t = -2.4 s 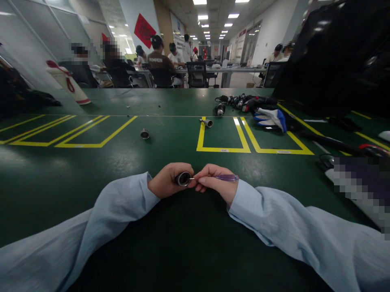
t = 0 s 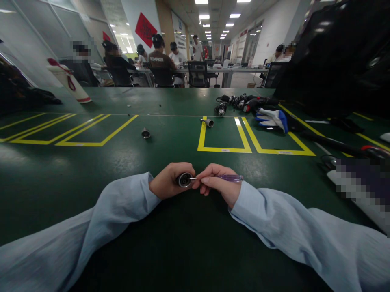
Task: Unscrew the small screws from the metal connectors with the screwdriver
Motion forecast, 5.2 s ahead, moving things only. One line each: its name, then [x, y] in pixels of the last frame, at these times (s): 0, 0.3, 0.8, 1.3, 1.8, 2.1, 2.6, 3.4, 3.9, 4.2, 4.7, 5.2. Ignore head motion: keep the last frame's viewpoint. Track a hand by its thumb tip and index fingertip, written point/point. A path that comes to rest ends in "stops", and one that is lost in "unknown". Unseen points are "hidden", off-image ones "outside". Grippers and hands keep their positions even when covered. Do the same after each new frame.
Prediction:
purple-handled screwdriver: [221, 178] [219, 179] [220, 182] [221, 176] [221, 176] [221, 176] [222, 177] [222, 177] [223, 180] [219, 186] [221, 190] [223, 182]
cylindrical metal connector: [185, 180] [186, 185] stops
left hand: [197, 184]/[191, 185] [194, 187]/[191, 190] [195, 186]/[191, 188] [197, 192]/[192, 193] [198, 192]/[194, 193] [198, 193]/[193, 192] [198, 192]/[195, 190] [199, 193]/[197, 190] [198, 191]/[194, 188] [198, 194]/[190, 191] [199, 193]/[191, 191] [198, 190]/[192, 187]
right hand: [200, 181]/[199, 180] [199, 184]/[198, 183] [200, 184]/[198, 183] [202, 184]/[199, 182] [202, 185]/[199, 184] [202, 183]/[199, 181] [204, 183]/[201, 183] [205, 182]/[202, 183] [202, 184]/[199, 184] [199, 190]/[193, 190] [200, 189]/[194, 190] [203, 184]/[199, 185]

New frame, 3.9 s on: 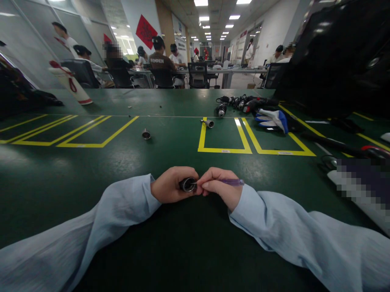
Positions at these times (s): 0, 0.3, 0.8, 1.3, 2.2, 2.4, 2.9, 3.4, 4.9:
purple-handled screwdriver: [224, 182] [220, 187] [221, 191] [223, 183] [223, 183] [224, 191] [231, 195] [225, 198] [202, 201]
right hand: [203, 186]/[200, 186] [199, 191]/[193, 191] [200, 190]/[194, 191] [204, 186]/[199, 186] [203, 187]/[200, 186] [203, 191]/[197, 193] [207, 188]/[201, 193] [203, 191]/[197, 192] [189, 198]/[191, 198]

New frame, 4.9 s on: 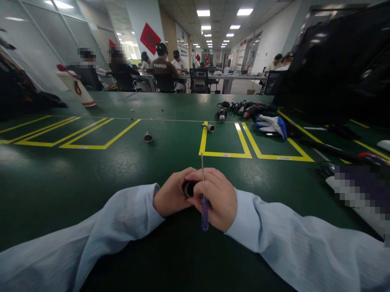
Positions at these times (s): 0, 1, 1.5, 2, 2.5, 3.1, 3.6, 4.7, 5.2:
purple-handled screwdriver: [204, 203] [243, 135] [217, 155] [191, 203] [205, 191] [221, 164] [219, 168] [213, 180] [210, 181]
cylindrical metal connector: [190, 189] [238, 138] stops
cylindrical metal connector: [147, 138] [147, 138] [151, 137] [150, 135] [182, 172] [187, 180] [184, 179] [181, 187] [179, 187]
left hand: [205, 200]/[200, 186] [158, 135]/[140, 121] [154, 140]/[153, 133] [155, 139]/[154, 135] [186, 177]/[188, 168] [193, 193]/[191, 179] [192, 191]/[188, 179] [190, 189]/[185, 188] [188, 190]/[185, 190]
right hand: [192, 200]/[194, 199] [240, 139]/[241, 136] [213, 155]/[216, 153] [185, 201]/[188, 198] [190, 184]/[200, 187] [206, 160]/[202, 164] [206, 155]/[204, 176] [189, 181]/[193, 185] [187, 186]/[190, 187]

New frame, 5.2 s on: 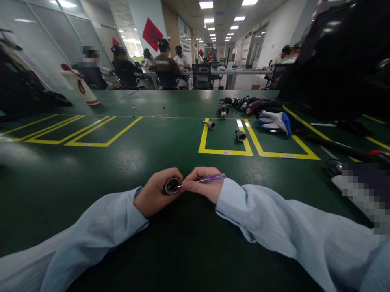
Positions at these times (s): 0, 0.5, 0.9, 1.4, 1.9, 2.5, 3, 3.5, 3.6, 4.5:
purple-handled screwdriver: [206, 180] [208, 178] [206, 192] [209, 177] [208, 178] [205, 194] [207, 192] [209, 190] [209, 191] [211, 187]
cylindrical metal connector: [172, 186] [172, 185] [175, 186] [175, 188] [174, 188] [175, 188] [176, 189] [177, 192] stops
right hand: [182, 185]/[185, 185] [185, 179]/[188, 182] [184, 188]/[183, 191] [185, 178]/[188, 182] [183, 179]/[187, 184] [183, 190]/[184, 194] [183, 188]/[185, 193] stops

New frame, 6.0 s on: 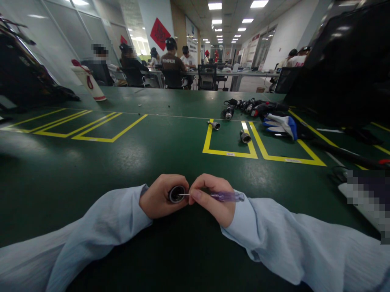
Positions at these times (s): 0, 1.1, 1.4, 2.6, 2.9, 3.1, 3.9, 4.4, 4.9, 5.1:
purple-handled screwdriver: [218, 196] [208, 201] [225, 161] [176, 259] [184, 246] [216, 159] [217, 164] [203, 201] [206, 196] [206, 196]
cylindrical metal connector: [245, 137] [245, 137] [245, 137] [245, 137] [245, 137] [245, 137] [214, 158] [193, 194] [186, 201] [187, 198]
cylindrical metal connector: [177, 194] [187, 183] [216, 145] [213, 126] stops
left hand: [191, 198]/[186, 200] [192, 191]/[197, 166] [188, 178]/[189, 158] unknown
right hand: [192, 192]/[192, 201] [195, 186]/[194, 190] [219, 151]/[218, 153] [134, 212]/[135, 189] [153, 223]/[147, 215] [208, 151]/[204, 150] [208, 165]/[209, 159] [191, 201]/[186, 192] [191, 215]/[181, 180] [194, 211]/[181, 183]

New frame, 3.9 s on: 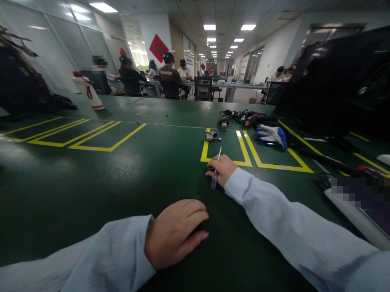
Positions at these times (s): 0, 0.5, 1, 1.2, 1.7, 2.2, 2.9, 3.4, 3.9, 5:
purple-handled screwdriver: [216, 173] [204, 208] [206, 204] [206, 203] [209, 199] [223, 179] [220, 183] [219, 184] [221, 184] [222, 203]
cylindrical metal connector: [213, 167] [196, 201] [190, 208] [191, 205] [193, 200] [188, 196] [188, 188] [192, 190] [191, 188] [187, 185]
left hand: [204, 234]/[212, 221] [198, 216]/[202, 214] [183, 215]/[204, 206] [182, 212]/[202, 211] [185, 211]/[197, 206] [181, 209]/[195, 208] [187, 196]/[190, 180] [186, 198]/[197, 191] [187, 194]/[193, 183] [188, 190]/[187, 175]
right hand: [207, 173]/[208, 168] [192, 209]/[188, 200] [193, 222]/[184, 189] [195, 218]/[183, 192] [198, 210]/[186, 186] [209, 171]/[199, 171] [203, 179]/[203, 193] [201, 180]/[202, 194] [203, 178]/[206, 196] [200, 192]/[198, 197]

